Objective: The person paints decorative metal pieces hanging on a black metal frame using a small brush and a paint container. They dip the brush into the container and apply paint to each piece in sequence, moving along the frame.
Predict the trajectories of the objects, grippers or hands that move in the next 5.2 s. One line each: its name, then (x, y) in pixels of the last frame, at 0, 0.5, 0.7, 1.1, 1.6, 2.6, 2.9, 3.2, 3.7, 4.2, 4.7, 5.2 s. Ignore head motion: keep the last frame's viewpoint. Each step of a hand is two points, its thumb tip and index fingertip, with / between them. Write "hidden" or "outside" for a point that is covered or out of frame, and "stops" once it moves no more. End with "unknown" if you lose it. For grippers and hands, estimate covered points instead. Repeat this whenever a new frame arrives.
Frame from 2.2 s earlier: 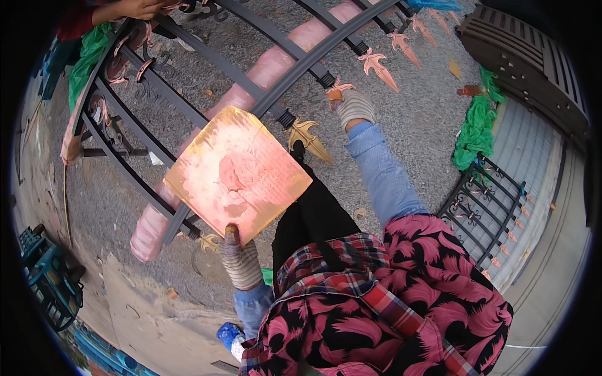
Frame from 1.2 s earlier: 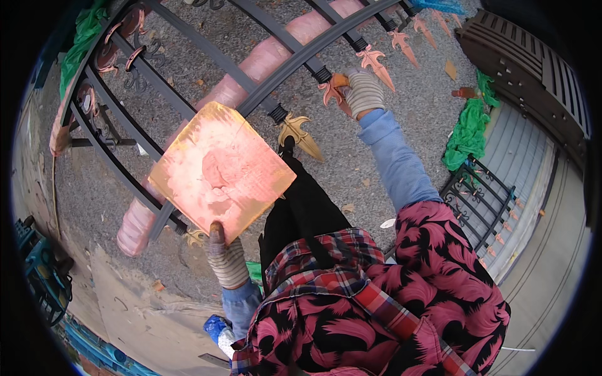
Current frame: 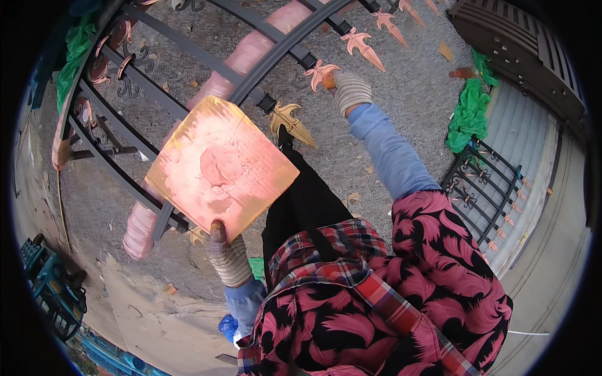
paint-covered square cardboard palette: (222, 169) (226, 177) (234, 175) (252, 190) (223, 197) (215, 197) (213, 202) (213, 201) (213, 203) (210, 203) stops
small orange paint sponge: (328, 82) (352, 98) (351, 106) (265, 179) (298, 121) (277, 124) (299, 108) (285, 108) (287, 109) (278, 114) (302, 84) (299, 100)
left hand: (213, 228)/(209, 203) (222, 233)/(216, 214) (232, 228)/(232, 210) (251, 234)/(248, 217) (222, 246)/(221, 228) (215, 250)/(212, 228) (215, 254)/(212, 232) (215, 254)/(211, 232) (217, 253)/(212, 232) (213, 253)/(210, 232) stops
right hand: (336, 90)/(341, 82) (354, 102)/(356, 97) (357, 112)/(358, 100) (281, 180)/(272, 163) (303, 130)/(306, 113) (286, 128)/(282, 115) (305, 115)/(303, 103) (295, 112)/(294, 104) (295, 114)/(295, 101) (286, 115)/(283, 105) (309, 88)/(312, 82) (302, 106)/(307, 95)

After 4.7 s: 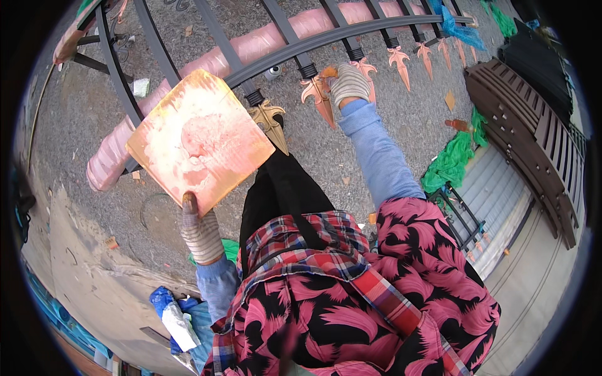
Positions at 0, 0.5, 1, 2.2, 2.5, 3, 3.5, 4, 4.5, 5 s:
paint-covered square cardboard palette: (200, 141) (203, 136) (202, 133) (204, 128) (197, 122) (196, 121) (189, 135) (192, 138) (203, 147) (215, 155)
small orange paint sponge: (328, 72) (320, 85) (308, 79) (344, 134) (329, 117) (319, 90) (349, 86) (367, 140) (341, 92) (230, 139)
left hand: (186, 198)/(184, 177) (187, 195)/(186, 173) (185, 192)/(184, 170) (183, 188)/(182, 166) (176, 183)/(175, 160) (170, 179)/(172, 159) (168, 192)/(168, 170) (164, 190)/(171, 168) (173, 192)/(180, 179) (196, 198)/(199, 191)
right hand: (333, 79)/(337, 74) (321, 91)/(329, 84) (315, 88)/(320, 80) (338, 133)/(344, 130) (329, 124)/(339, 118) (313, 96)/(317, 98) (355, 91)/(364, 87) (365, 144)/(371, 142) (337, 100)/(348, 93) (234, 151)/(241, 127)

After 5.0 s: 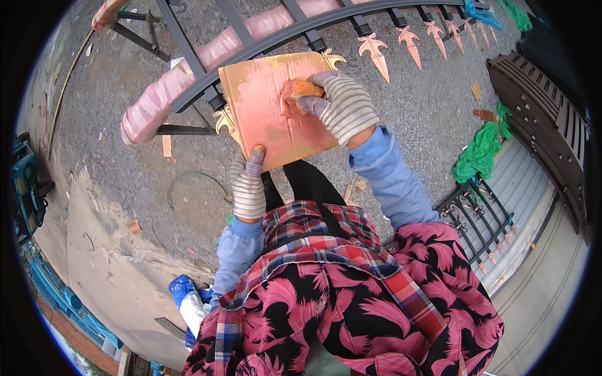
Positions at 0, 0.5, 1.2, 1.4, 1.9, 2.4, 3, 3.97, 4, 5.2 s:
paint-covered square cardboard palette: (280, 109) (221, 109) (219, 114) (217, 116) (210, 124) (206, 126) hidden (203, 132) stops
small orange paint sponge: (301, 90) (346, 93) (334, 70) (351, 102) (346, 72) (329, 73) (332, 72) (349, 56) (349, 56) (340, 63)
left hand: (258, 152)/(258, 148) (202, 159)/(206, 149) (195, 163)/(199, 150) (193, 167)/(197, 151) (191, 174)/(194, 158) (188, 176)/(192, 162) unknown
right hand: (306, 102)/(313, 80) (346, 106)/(353, 91) (338, 78)/(348, 68) (349, 109)/(358, 102) (348, 80)/(354, 70) (335, 79)/(341, 72) (327, 77)/(338, 72) (347, 65)/(358, 63) (347, 63)/(358, 64) (344, 71)/(352, 64)

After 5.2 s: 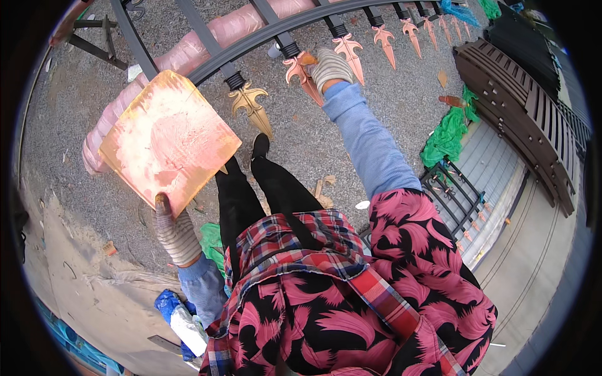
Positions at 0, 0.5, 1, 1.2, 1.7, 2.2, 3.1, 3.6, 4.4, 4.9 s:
paint-covered square cardboard palette: (169, 143) (172, 145) (176, 150) (174, 157) (171, 154) (166, 154) (171, 154) stops
small orange paint sponge: (308, 59) (306, 68) (308, 81) (324, 89) (291, 60) (330, 59) (326, 63) (342, 104) (300, 95) (286, 102)
left hand: (159, 200)/(160, 184) (161, 203)/(161, 185) (165, 206)/(165, 187) (166, 213)/(165, 194) (155, 207)/(155, 190) (152, 208)/(153, 190) (156, 208)/(155, 189) (155, 204)/(155, 185) (149, 204)/(151, 185) (150, 200)/(152, 183)
right hand: (312, 67)/(321, 60) (308, 79)/(314, 73) (307, 89)/(314, 82) (324, 98)/(330, 90) (292, 64)/(300, 62) (331, 64)/(342, 60) (326, 69)/(335, 62) (340, 113)/(347, 108) (302, 103)/(311, 100) (288, 105)/(296, 105)

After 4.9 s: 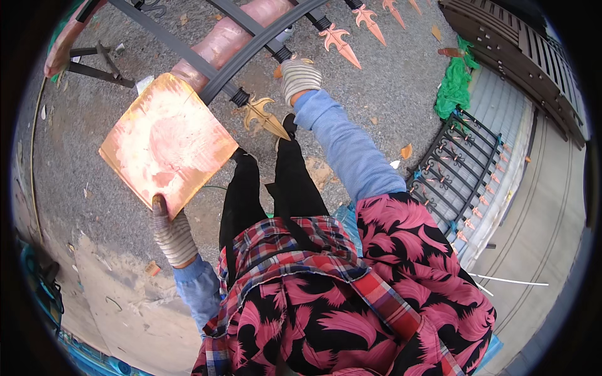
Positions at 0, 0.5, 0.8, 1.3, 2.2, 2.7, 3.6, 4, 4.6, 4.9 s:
paint-covered square cardboard palette: (168, 145) (167, 146) (171, 144) (169, 145) (170, 150) (167, 155) (165, 155) (165, 156) stops
small orange paint sponge: (278, 72) (287, 87) (302, 64) (294, 71) (289, 66) (285, 40) (288, 27) (270, 46) (275, 45) (283, 45)
left hand: (155, 201)/(156, 184) (153, 204)/(154, 184) (156, 201)/(157, 182) (155, 202)/(156, 184) (161, 205)/(161, 189) (162, 209)/(161, 194) (162, 210)/(161, 195) (162, 210)/(161, 195) (159, 211)/(160, 194) (158, 213)/(159, 197)
right hand: (281, 75)/(290, 73) (293, 96)/(299, 87) (302, 74)/(312, 72) (294, 79)/(305, 73) (293, 74)/(302, 66) (287, 44)/(296, 38) (290, 31)/(297, 27) (273, 53)/(286, 45) (274, 51)/(288, 44) (283, 53)/(293, 45)

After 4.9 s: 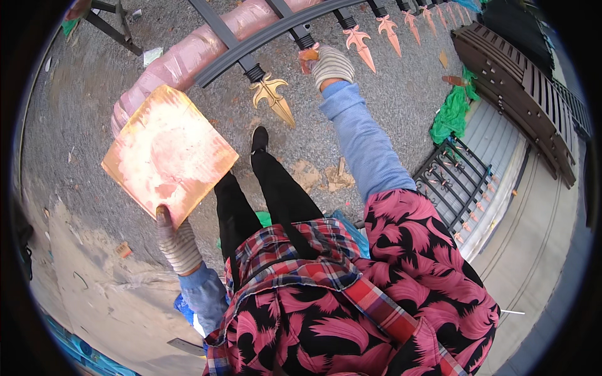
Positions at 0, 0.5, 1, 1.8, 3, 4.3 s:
paint-covered square cardboard palette: (169, 155) (170, 157) (176, 154) (181, 149) (194, 149) (176, 144)
small orange paint sponge: (309, 55) (350, 66) (328, 55) (288, 77) (255, 114) (290, 85)
left hand: (159, 211)/(159, 192) (159, 212)/(160, 194) (162, 211)/(162, 191) (158, 204)/(162, 186) (173, 195)/(175, 182) (155, 189)/(158, 178)
right hand: (307, 64)/(318, 57) (345, 68)/(355, 65) (327, 63)/(339, 58) (281, 88)/(294, 86) (254, 134)/(262, 109) (291, 91)/(300, 88)

